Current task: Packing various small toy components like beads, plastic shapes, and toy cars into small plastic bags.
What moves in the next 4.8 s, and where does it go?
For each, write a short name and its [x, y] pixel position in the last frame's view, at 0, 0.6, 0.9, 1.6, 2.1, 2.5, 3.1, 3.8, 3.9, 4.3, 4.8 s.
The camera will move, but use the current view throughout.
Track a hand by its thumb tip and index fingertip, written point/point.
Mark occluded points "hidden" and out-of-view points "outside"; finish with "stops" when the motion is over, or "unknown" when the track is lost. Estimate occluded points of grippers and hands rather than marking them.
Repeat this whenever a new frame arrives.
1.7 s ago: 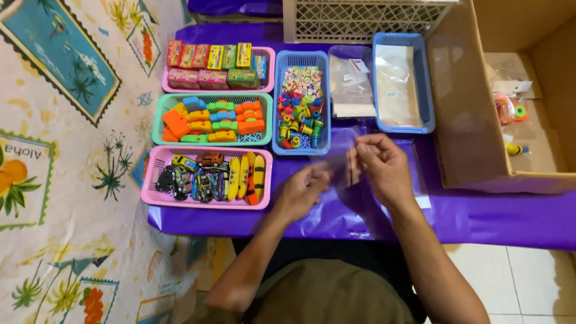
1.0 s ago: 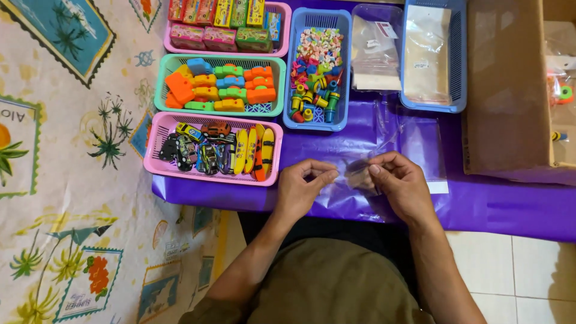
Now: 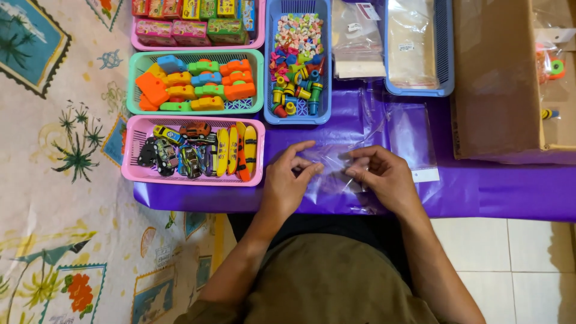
left hand: [322, 166]/[317, 143] [323, 175]/[320, 159] [315, 155]/[316, 134] [229, 89]/[263, 60] [249, 78]/[274, 55] [238, 83]/[272, 57] [240, 81]/[269, 56] [246, 83]/[269, 60] [249, 80]/[269, 56] [272, 91]/[263, 57] [237, 84]/[267, 57]
right hand: [347, 174]/[352, 153] [358, 168]/[349, 148] [343, 99]/[338, 87] [296, 25]/[297, 27] [305, 16]/[299, 17] [328, 30]/[322, 38] [318, 38]/[327, 39] [275, 87]/[266, 78] [283, 56]/[276, 46] [317, 39]/[316, 34] [296, 37]/[297, 34]

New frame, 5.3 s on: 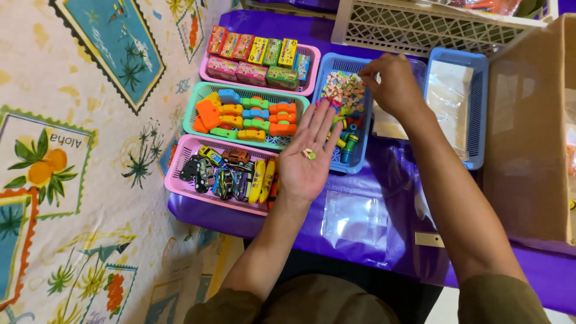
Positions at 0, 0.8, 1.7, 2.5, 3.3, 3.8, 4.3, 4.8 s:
left hand: [307, 129]/[314, 104] [279, 126]/[311, 104] [290, 124]/[313, 106] [284, 128]/[314, 109] [289, 127]/[317, 109] [314, 137]/[312, 109] [309, 137]/[313, 111] [305, 137]/[313, 112]
right hand: [362, 78]/[358, 76] [340, 93]/[343, 89] [322, 133]/[319, 129] [343, 84]/[339, 87] [332, 86]/[337, 83] [353, 70]/[350, 65] [337, 82]/[339, 76] [333, 83]/[331, 74]

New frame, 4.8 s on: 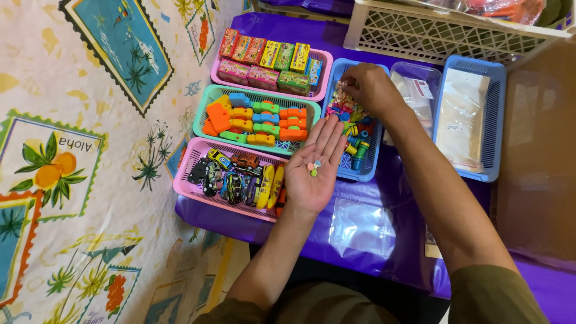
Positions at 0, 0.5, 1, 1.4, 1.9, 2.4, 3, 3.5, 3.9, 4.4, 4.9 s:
handful of small colourful beads: [313, 167] [313, 167] [312, 163] [309, 163] [307, 162] [305, 162] [302, 163] [314, 168] [331, 176] [335, 185] [344, 188]
left hand: [314, 146]/[322, 120] [302, 138]/[325, 118] [301, 137]/[319, 117] [311, 139]/[315, 116] [298, 135]/[313, 115] [311, 139]/[312, 113] [294, 137]/[306, 114] [315, 143]/[322, 117] [331, 162]/[350, 125] [330, 157]/[357, 134] [327, 157]/[362, 138]
right hand: [344, 89]/[343, 81] [342, 84]/[335, 84] [329, 101]/[328, 92] [340, 91]/[336, 87] [331, 97]/[331, 89] [346, 90]/[344, 86] [337, 95]/[335, 91] [342, 141]/[337, 135] [331, 193]/[330, 177] [336, 189]/[337, 178] [348, 205]/[351, 173]

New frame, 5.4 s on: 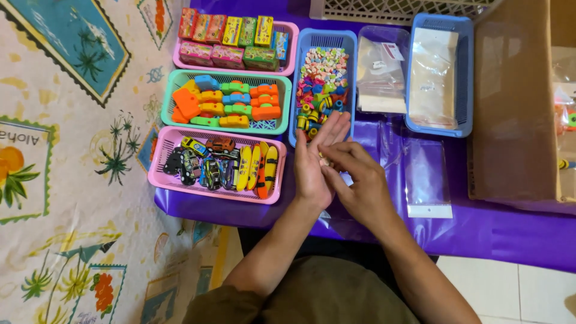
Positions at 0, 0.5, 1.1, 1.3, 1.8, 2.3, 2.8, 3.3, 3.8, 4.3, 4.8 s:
small clear plastic bag: [337, 209] [342, 201] [347, 195] [351, 195] [364, 197] [358, 198] [361, 202] [360, 204] [360, 200] [362, 197] [360, 183]
handful of small colourful beads: [324, 161] [350, 168] hidden hidden hidden hidden [388, 209] [394, 210] [429, 215] hidden hidden
left hand: [299, 129]/[337, 111] [342, 135]/[336, 103] [353, 211]/[354, 191] [352, 206]/[354, 198] [357, 199]/[362, 190] [362, 206]/[359, 186] [363, 201]/[366, 192] [359, 191]/[358, 184] [359, 189]/[357, 184] [364, 191]/[364, 186] [361, 185]/[362, 181]
right hand: [320, 166]/[318, 147] [354, 148]/[341, 142] [389, 181]/[380, 189] [376, 185]/[374, 194] [380, 189]/[374, 199] [364, 194]/[364, 193] [362, 202]/[361, 198] [370, 199]/[369, 198] [403, 198]/[402, 199] [373, 205]/[363, 199] [369, 205]/[360, 199]

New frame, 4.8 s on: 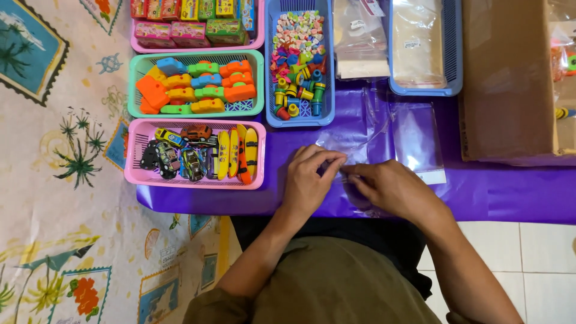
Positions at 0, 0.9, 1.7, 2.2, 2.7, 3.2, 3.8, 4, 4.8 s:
small clear plastic bag: [343, 157] [332, 151] [326, 146] [351, 180] [345, 173] [339, 164] [338, 162] [338, 162] [350, 175]
handful of small colourful beads: hidden hidden hidden hidden hidden hidden [360, 164] [360, 164] [346, 160]
left hand: [343, 159]/[343, 155] [352, 184]/[347, 151] [328, 162]/[337, 142] [342, 176]/[351, 163] [348, 176]/[350, 150] [341, 172]/[333, 139] [345, 176]/[339, 141] [345, 176]/[338, 141] [343, 173]/[336, 137]
right hand: [355, 179]/[346, 174] [346, 179]/[341, 155] [347, 171]/[338, 157] [360, 183]/[357, 183] [342, 167]/[344, 168] [353, 166]/[351, 166] [354, 170]/[349, 162] [354, 168]/[349, 157] [354, 161]/[340, 150]

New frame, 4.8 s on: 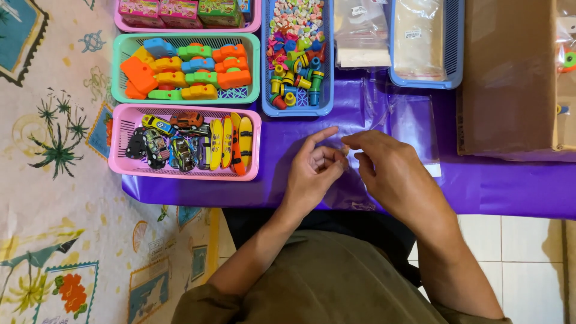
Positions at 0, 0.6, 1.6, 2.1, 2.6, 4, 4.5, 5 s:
small clear plastic bag: [349, 167] [344, 155] [335, 167] [334, 153] [332, 145] [336, 164] [334, 156] [333, 148]
handful of small colourful beads: [346, 151] [343, 139] [338, 158] [341, 155] [333, 159] [329, 164] [328, 164] [333, 171]
left hand: [343, 165]/[336, 128] [336, 154]/[324, 123] [342, 161]/[335, 142] [338, 157]/[336, 139] [341, 165]/[335, 140] [342, 167]/[332, 135] [341, 171]/[334, 141] [328, 162]/[324, 140]
right hand: [356, 153]/[342, 142] [357, 138]/[384, 121] [343, 166]/[349, 148] [350, 159]/[354, 145] [349, 154]/[351, 145] [352, 158]/[354, 157] [349, 163]/[351, 159] [351, 163]/[352, 162]

